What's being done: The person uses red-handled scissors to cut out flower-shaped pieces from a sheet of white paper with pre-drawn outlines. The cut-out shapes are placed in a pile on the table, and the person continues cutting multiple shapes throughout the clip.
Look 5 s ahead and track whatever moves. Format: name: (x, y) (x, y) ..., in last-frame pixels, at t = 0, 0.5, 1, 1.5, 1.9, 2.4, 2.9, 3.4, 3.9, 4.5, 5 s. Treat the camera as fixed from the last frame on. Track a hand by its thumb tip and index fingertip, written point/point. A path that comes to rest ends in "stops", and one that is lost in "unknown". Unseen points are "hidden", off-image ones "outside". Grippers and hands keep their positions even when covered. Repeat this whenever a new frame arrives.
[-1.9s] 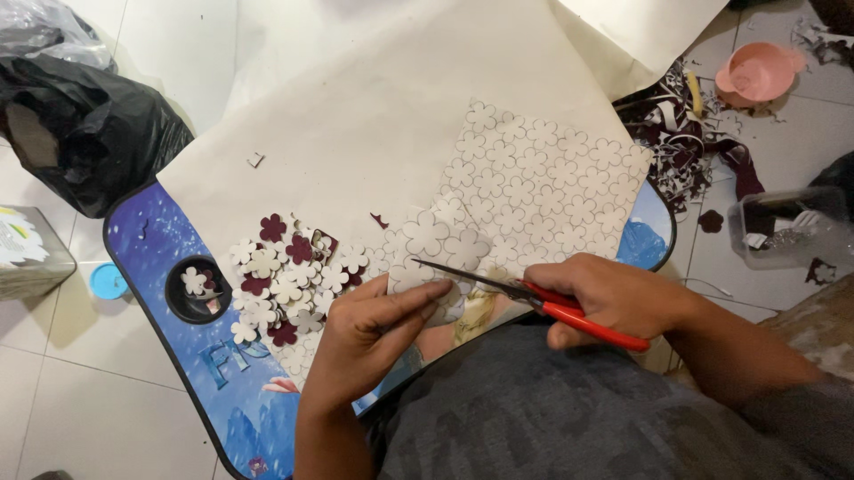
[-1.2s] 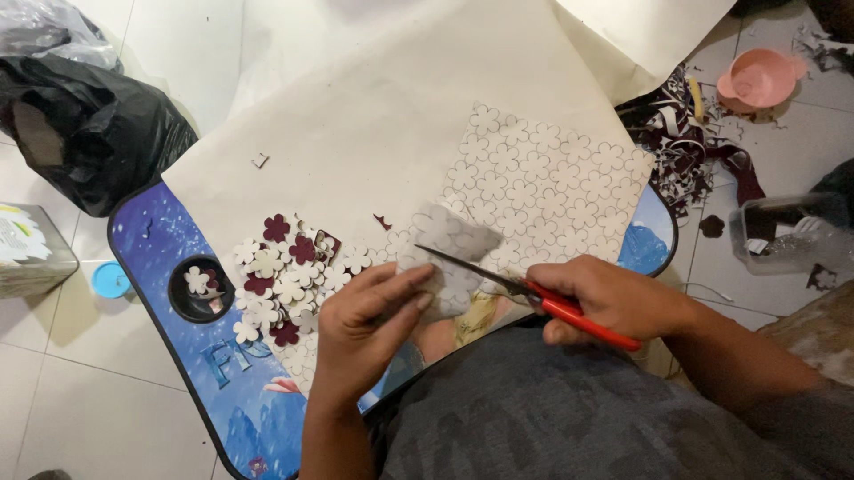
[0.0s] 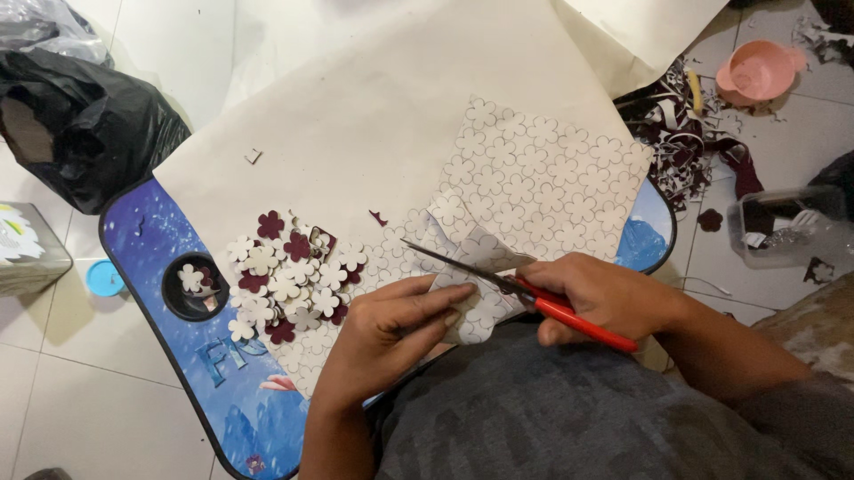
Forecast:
red-handled scissors: (527, 296) (541, 278) (531, 296) (536, 299) (533, 299) (533, 296) (524, 291) (522, 292) (522, 294) (536, 281) (525, 294)
small white paper piece with flower outlines: (480, 280) (395, 240) (434, 250) (436, 250) (434, 253) (433, 252) (460, 268) (470, 265) (481, 278) (393, 248) (417, 249)
left hand: (450, 320)/(463, 285) (402, 281)/(358, 212) (421, 309)/(436, 273) (420, 312)/(437, 273) (416, 315)/(435, 277) (415, 313)/(432, 277) (433, 307)/(442, 273) (448, 305)/(456, 272) (446, 318)/(461, 286) (416, 289)/(360, 213) (425, 307)/(432, 271)
right hand: (542, 341)/(534, 311) (547, 325)/(535, 293) (537, 338)/(524, 303) (548, 339)/(524, 306) (551, 342)/(545, 314) (544, 342)/(555, 313) (540, 334)/(523, 307) (540, 330)/(532, 315) (544, 334)/(536, 314) (545, 323)/(532, 297) (531, 335)/(509, 301)

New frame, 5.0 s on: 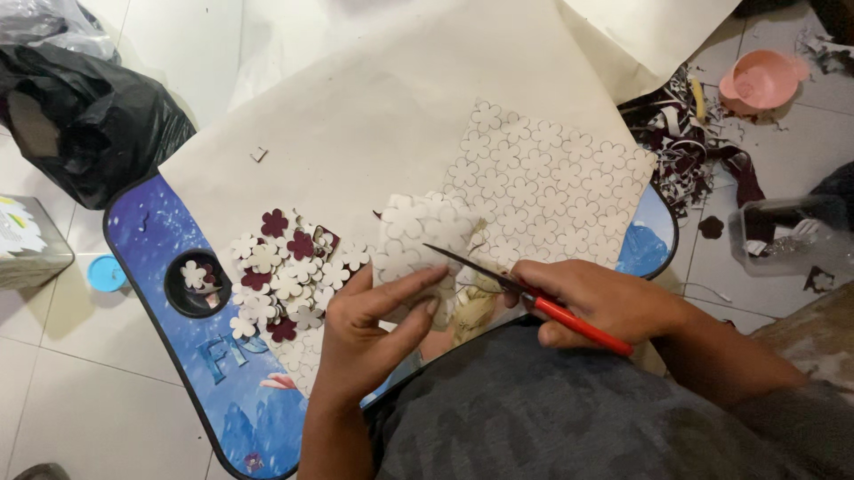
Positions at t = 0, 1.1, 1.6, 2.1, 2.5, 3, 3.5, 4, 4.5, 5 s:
red-handled scissors: (531, 296) (533, 303) (526, 301) (523, 296) (520, 299) (522, 296) (526, 292) (518, 299) (513, 293) (513, 289)
small white paper piece with flower outlines: (420, 248) (436, 262) (451, 262) (473, 269) (479, 281) (479, 282) (384, 229) (424, 243) (425, 229) (425, 212)
left hand: (427, 308)/(436, 271) (428, 324)/(444, 286) (425, 293)/(429, 272) (450, 298)/(456, 276) (455, 306)/(464, 282) (451, 307)/(461, 278) (405, 264)/(329, 197) (431, 287)/(349, 194) (420, 269)/(347, 209) (428, 261)/(403, 225)
right hand: (538, 338)/(513, 303) (547, 352)/(556, 321) (539, 345)/(533, 317) (543, 337)/(532, 320) (539, 340)/(521, 311) (538, 336)/(536, 319) (531, 338)/(525, 302) (524, 342)/(512, 303) (516, 332)/(512, 305) (514, 330)/(501, 298)

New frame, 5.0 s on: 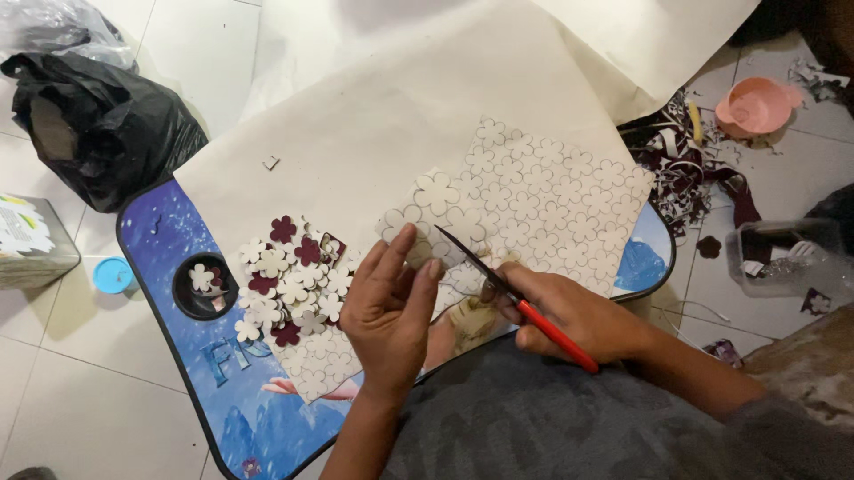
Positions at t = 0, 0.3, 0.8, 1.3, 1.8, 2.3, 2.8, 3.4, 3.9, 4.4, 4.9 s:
small white paper piece with flower outlines: (431, 220) (440, 224) (440, 223) (436, 222) (470, 240) (468, 240) (479, 249) (466, 271) (461, 269) (461, 270) (453, 272)
left hand: (433, 269)/(410, 232) (443, 270)/(419, 232) (444, 271)/(417, 232) (439, 271)/(415, 232) (455, 276)/(437, 244) (456, 279)/(437, 242) (467, 290)/(450, 251) (447, 287)/(442, 256) (460, 289)/(460, 257) (462, 290)/(462, 256) (447, 291)/(457, 268)
right hand: (517, 338)/(503, 308) (520, 337)/(492, 303) (526, 335)/(515, 321) (511, 337)/(516, 317) (518, 336)/(488, 293) (518, 329)/(498, 310) (533, 329)/(500, 310) (523, 330)/(504, 305) (528, 335)/(493, 297) (526, 336)/(504, 306) (529, 347)/(520, 311)

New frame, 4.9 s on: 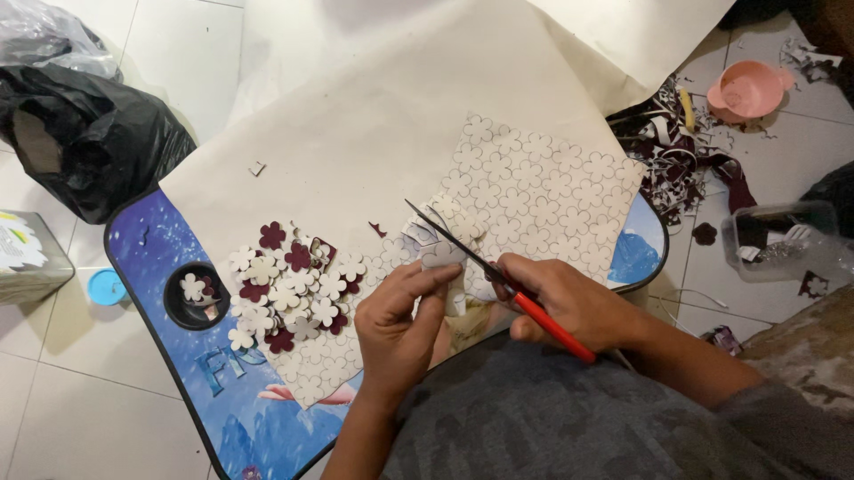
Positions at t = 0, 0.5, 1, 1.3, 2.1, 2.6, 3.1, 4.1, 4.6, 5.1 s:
small white paper piece with flower outlines: (446, 267) (433, 266) (440, 266) (437, 268) (402, 272) (398, 271) (424, 277) (465, 272) (469, 269) (458, 271)
left hand: (440, 285)/(449, 263) (434, 271)/(382, 218) (447, 270)/(382, 210) (445, 271)/(380, 211) (424, 268)/(340, 208) (416, 266)/(327, 204) (437, 275)/(385, 221) (466, 272)/(446, 250) (469, 271)/(452, 251) (457, 273)/(439, 250)
right hand: (519, 333)/(512, 302) (516, 333)/(503, 304) (515, 327)/(489, 292) (517, 330)/(497, 296) (515, 341)/(515, 313) (516, 348)/(527, 317) (527, 335)/(494, 312) (520, 326)/(458, 285) (515, 324)/(457, 272) (521, 327)/(492, 305)

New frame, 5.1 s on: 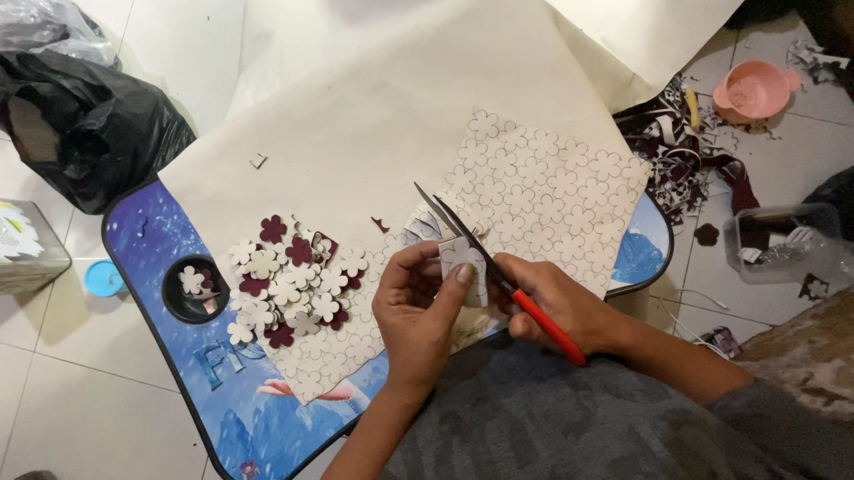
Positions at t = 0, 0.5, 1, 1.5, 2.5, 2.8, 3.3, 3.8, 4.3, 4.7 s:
red-handled scissors: (507, 284) (509, 285) (509, 283) (542, 197) (484, 276) (486, 279) (487, 285) (488, 293) (491, 282) (487, 278)
small white paper piece with flower outlines: (463, 269) (440, 263) (419, 260) (446, 259) (403, 239) (403, 239) (395, 228) (392, 222) (402, 241) (423, 260)
left hand: (462, 271)/(445, 249) (442, 268)/(424, 244) (429, 265)/(387, 224) (466, 273)/(419, 220) (416, 243)/(391, 209) (415, 244)/(393, 210) (410, 247)/(375, 212) (399, 245)/(366, 216) (419, 250)/(401, 235) (449, 257)/(432, 242)
right hand: (525, 326)/(495, 303) (521, 327)/(506, 307) (515, 322)/(509, 307) (486, 253)/(494, 234) (486, 318)/(466, 280) (494, 321)/(467, 287) (495, 327)/(484, 305) (492, 334)/(491, 312) (498, 324)/(482, 301) (498, 318)/(465, 292)

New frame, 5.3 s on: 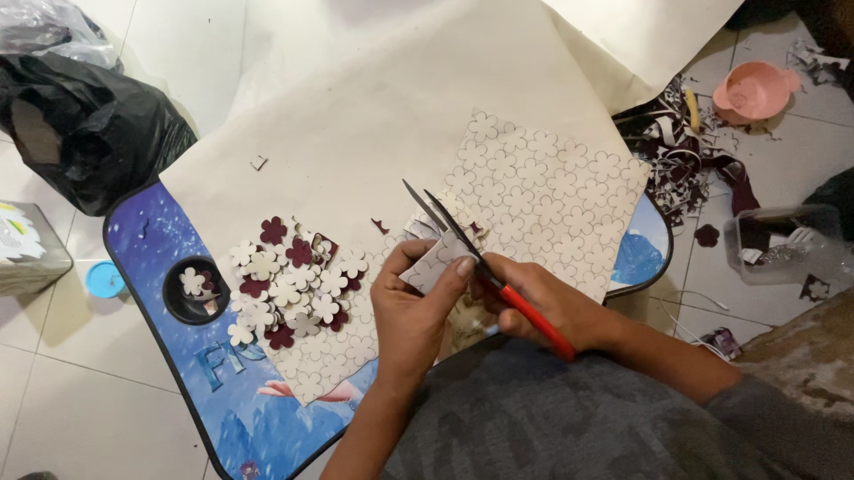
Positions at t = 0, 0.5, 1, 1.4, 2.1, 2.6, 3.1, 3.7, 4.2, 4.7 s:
red-handled scissors: (496, 280) (493, 278) (497, 279) (503, 281) (501, 288) (497, 294) (499, 290) (500, 290) (499, 295) (499, 299)
small white paper piece with flower outlines: (436, 263) (445, 260) (442, 263) (440, 268) (418, 266) (399, 255) (415, 251) (418, 248) (425, 235) (435, 234)
left hand: (462, 263)/(449, 250) (466, 261)/(462, 259) (456, 256)/(445, 244) (458, 265)/(435, 236) (426, 264)/(392, 227) (407, 258)/(359, 221) (443, 270)/(385, 216) (437, 272)/(375, 216) (417, 270)/(345, 215) (403, 261)/(326, 215)
right hand: (508, 321)/(466, 291) (507, 317)/(465, 291) (513, 322)/(470, 278) (517, 323)/(469, 280) (521, 326)/(498, 311) (516, 334)/(506, 319) (516, 332)/(484, 302) (516, 331)/(489, 308) (516, 337)/(506, 318) (514, 343)/(515, 324)

